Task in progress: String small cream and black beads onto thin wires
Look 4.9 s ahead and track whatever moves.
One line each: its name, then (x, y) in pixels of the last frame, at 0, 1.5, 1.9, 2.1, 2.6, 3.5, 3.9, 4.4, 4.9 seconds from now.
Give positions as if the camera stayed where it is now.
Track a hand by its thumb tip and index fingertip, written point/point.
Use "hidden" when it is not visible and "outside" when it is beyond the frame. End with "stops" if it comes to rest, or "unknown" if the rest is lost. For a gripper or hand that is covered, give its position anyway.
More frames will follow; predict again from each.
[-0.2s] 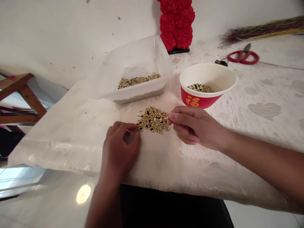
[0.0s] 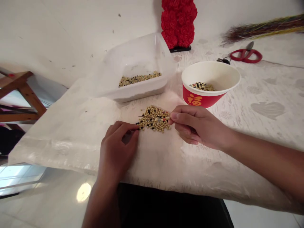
thin beaded wire: (158, 118) (156, 124) (156, 123) (156, 124) (156, 123) (153, 131) stops
left hand: (136, 132)/(140, 128) (143, 133)/(146, 132) (144, 135)/(148, 136) (144, 136)/(147, 136) (144, 136)/(149, 134) (134, 135)/(132, 132) (134, 136)/(132, 134) (135, 137)/(133, 135) (136, 137)/(132, 136)
right hand: (171, 115)/(171, 126) (168, 119)/(170, 128) (168, 119)/(170, 129) (168, 120)/(169, 128) (168, 118)/(170, 129) (165, 123)/(167, 133) (164, 125)/(167, 135) stops

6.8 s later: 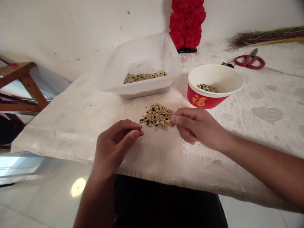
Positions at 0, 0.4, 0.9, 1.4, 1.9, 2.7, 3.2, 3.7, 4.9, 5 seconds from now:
thin beaded wire: (160, 122) (162, 112) (163, 111) (159, 125) (158, 128) (159, 127) (158, 126) (158, 131) (163, 111) (163, 112)
left hand: (137, 130)/(139, 129) (136, 125)/(138, 126) (139, 124)/(138, 121) (144, 128)/(142, 127) (142, 130)/(140, 129) (142, 130)/(140, 128) (142, 131)/(141, 128) (148, 134)/(147, 130) (148, 128)/(151, 126) (150, 128)/(152, 126)
right hand: (172, 118)/(173, 128) (177, 110)/(178, 119) (177, 110)/(176, 120) (171, 119)/(171, 129) (169, 122)/(174, 132) (171, 121)/(174, 131) (171, 120)/(174, 131) (168, 125)/(173, 135) (177, 110)/(176, 120) (176, 110)/(176, 120)

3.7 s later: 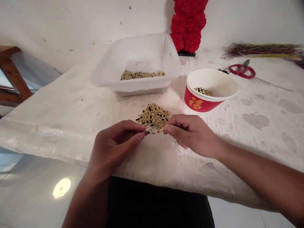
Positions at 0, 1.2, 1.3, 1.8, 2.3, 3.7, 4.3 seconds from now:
thin beaded wire: (154, 132) (160, 111) (160, 112) (159, 116) (156, 121) stops
left hand: (143, 133)/(143, 130) (144, 128)/(147, 126) (145, 128)/(148, 126) (145, 123)/(146, 123) (137, 118)/(136, 118) (134, 121)/(136, 119) (135, 120)/(138, 120)
right hand: (164, 126)/(169, 136) (174, 111)/(173, 121) (173, 111)/(173, 121) (172, 113)/(171, 123) (170, 117)/(170, 127) stops

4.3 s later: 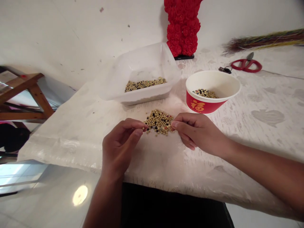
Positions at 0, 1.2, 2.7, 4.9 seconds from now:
thin beaded wire: (159, 129) (159, 131) (167, 108) (175, 101)
left hand: (140, 128)/(143, 128) (145, 130)/(145, 126) (152, 124)/(155, 121) unknown
right hand: (171, 123)/(175, 133) (170, 124)/(174, 135) (182, 110)/(181, 119) (188, 104)/(189, 113)

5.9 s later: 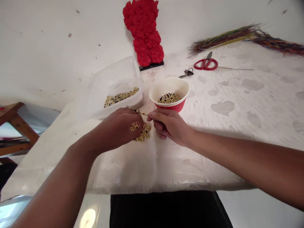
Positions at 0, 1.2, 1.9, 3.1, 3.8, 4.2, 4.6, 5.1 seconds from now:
thin beaded wire: (137, 111) (130, 139) (129, 141) (131, 140) (131, 139) (129, 137) (142, 117) (158, 91)
right hand: (149, 113)/(150, 121) (139, 136)/(144, 144) (139, 135)/(144, 143) (138, 134)/(143, 142) (138, 132)/(142, 141) (139, 129)/(142, 140) (138, 132)/(140, 142) (141, 136)/(142, 144)

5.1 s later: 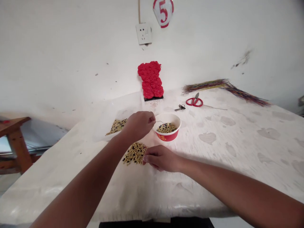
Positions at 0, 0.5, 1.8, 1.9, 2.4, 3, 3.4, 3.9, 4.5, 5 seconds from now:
left hand: (154, 121)/(155, 123) (130, 160)/(128, 164) (143, 162)/(140, 142) (143, 162)/(141, 143) (143, 162)/(142, 145) (144, 161)/(142, 145) (140, 157)/(139, 142) (129, 150)/(128, 142) (123, 146)/(124, 146) (126, 149)/(126, 148)
right hand: (145, 158)/(145, 165) (150, 147)/(145, 155) (147, 144)/(151, 152) (147, 145)/(151, 152) (146, 147)/(150, 155) (146, 146)/(155, 157) (145, 150)/(151, 156) (145, 150)/(150, 156) (146, 147)/(155, 157) (144, 151)/(149, 157)

